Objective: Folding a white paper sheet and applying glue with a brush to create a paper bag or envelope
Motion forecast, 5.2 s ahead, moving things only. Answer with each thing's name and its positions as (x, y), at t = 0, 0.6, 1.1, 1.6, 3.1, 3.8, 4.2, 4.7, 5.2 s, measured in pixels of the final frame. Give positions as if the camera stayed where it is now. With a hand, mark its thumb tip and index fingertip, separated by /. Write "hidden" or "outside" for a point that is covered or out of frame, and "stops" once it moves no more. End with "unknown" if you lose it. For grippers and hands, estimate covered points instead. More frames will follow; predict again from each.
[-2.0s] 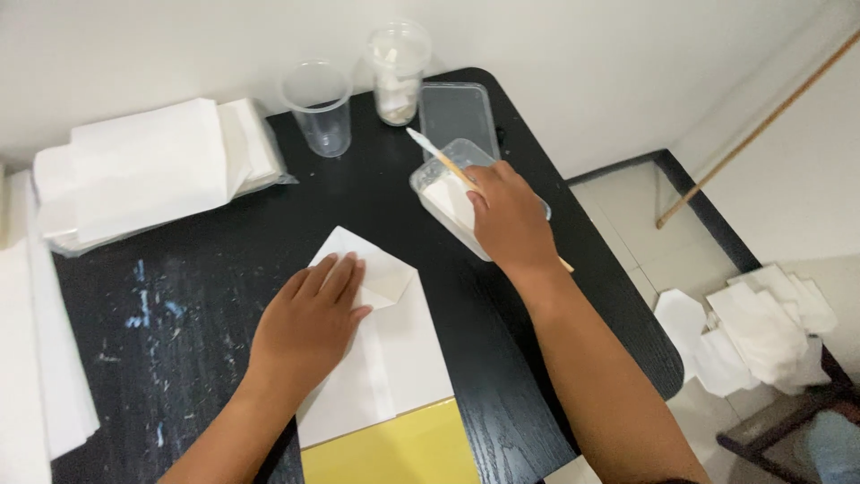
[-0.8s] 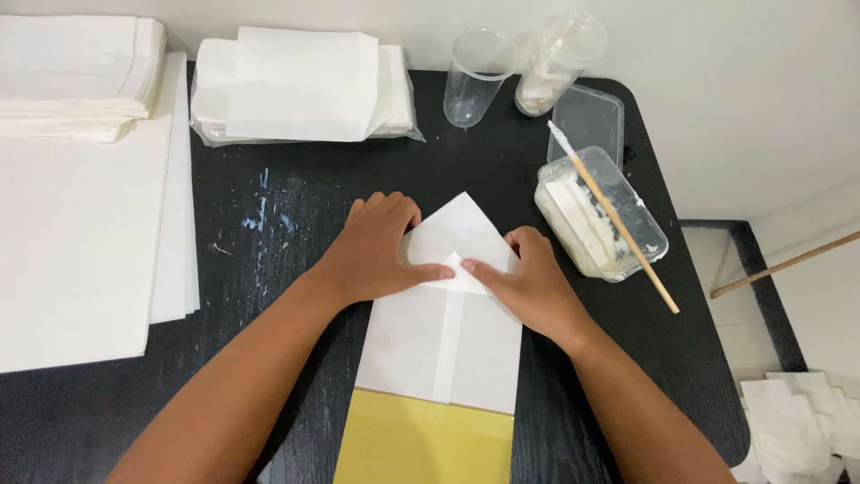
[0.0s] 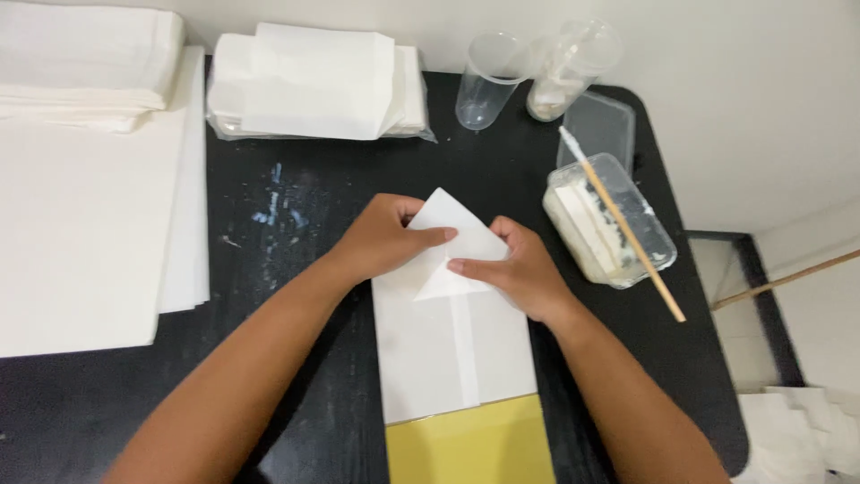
left hand: (450, 236)/(445, 226) (445, 235)/(449, 222) (445, 239)/(451, 225) (453, 241)/(461, 222) (430, 218)/(435, 190) (454, 251)/(455, 193) (431, 221)/(446, 191) (420, 209)/(439, 177) (435, 216)/(445, 183)
right hand: (454, 266)/(484, 253) (449, 267)/(479, 255) (444, 277)/(472, 259) (455, 267)/(483, 251) (476, 228)/(496, 232) (480, 227)/(498, 229) (472, 234)/(498, 227) (506, 214)/(502, 225) (482, 223)/(496, 229)

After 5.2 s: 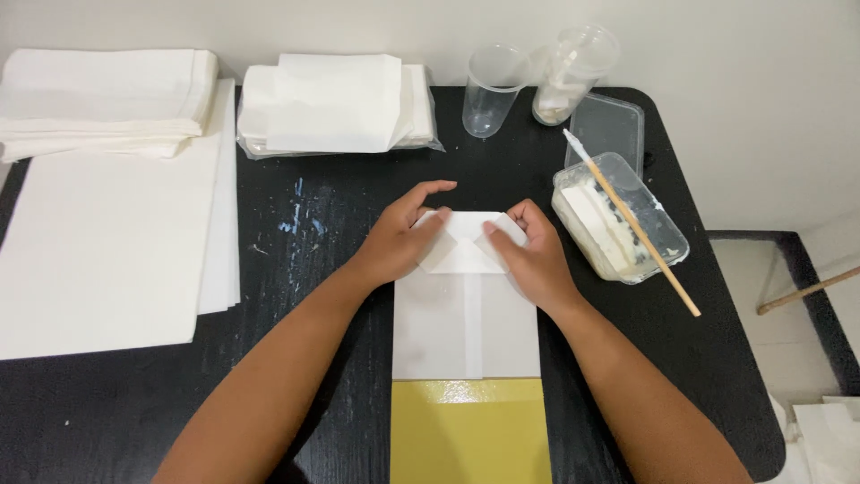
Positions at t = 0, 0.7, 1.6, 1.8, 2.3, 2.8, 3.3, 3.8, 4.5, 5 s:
white paper bag: (465, 297) (467, 296) (466, 296) (466, 296) (465, 297) (466, 300) (466, 297) (465, 298) (464, 298) (462, 316)
yellow board: (469, 432) (469, 437) (469, 440) (469, 440) (469, 439) (469, 440) (469, 437) (467, 437) (466, 438) (463, 448)
left hand: (443, 219)/(453, 188) (425, 203)/(452, 180) (454, 237)/(459, 188) (456, 244)/(461, 188) (459, 246)/(463, 192) (458, 234)/(468, 196) (446, 221)/(458, 189) (460, 253)/(464, 194) (430, 212)/(459, 193) (424, 317)/(447, 211)
right hand: (490, 224)/(504, 230) (484, 227)/(504, 229) (487, 232)/(506, 227) (474, 237)/(504, 231) (472, 237)/(503, 232) (503, 213)/(507, 231) (502, 221)/(507, 225) (476, 241)/(498, 233) (492, 224)/(499, 229) (489, 300)/(486, 223)

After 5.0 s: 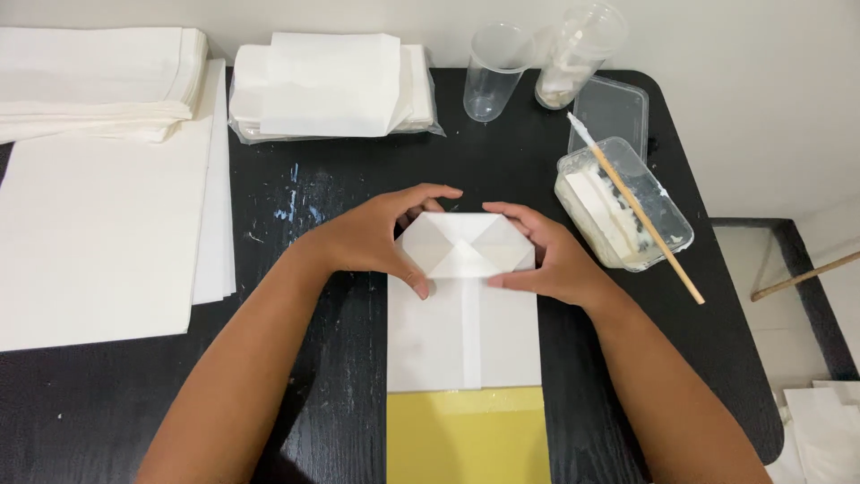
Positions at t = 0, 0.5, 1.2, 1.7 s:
white paper bag: (465, 304) (486, 293) (485, 208) (451, 232)
yellow board: (468, 437) (472, 434) (348, 291) (318, 299)
left hand: (427, 306)/(450, 197) (474, 220)/(472, 201) (384, 224)/(367, 181) (377, 236)/(344, 187)
right hand: (492, 288)/(489, 209) (519, 223)/(527, 199) (582, 186)/(583, 189) (538, 209)/(544, 235)

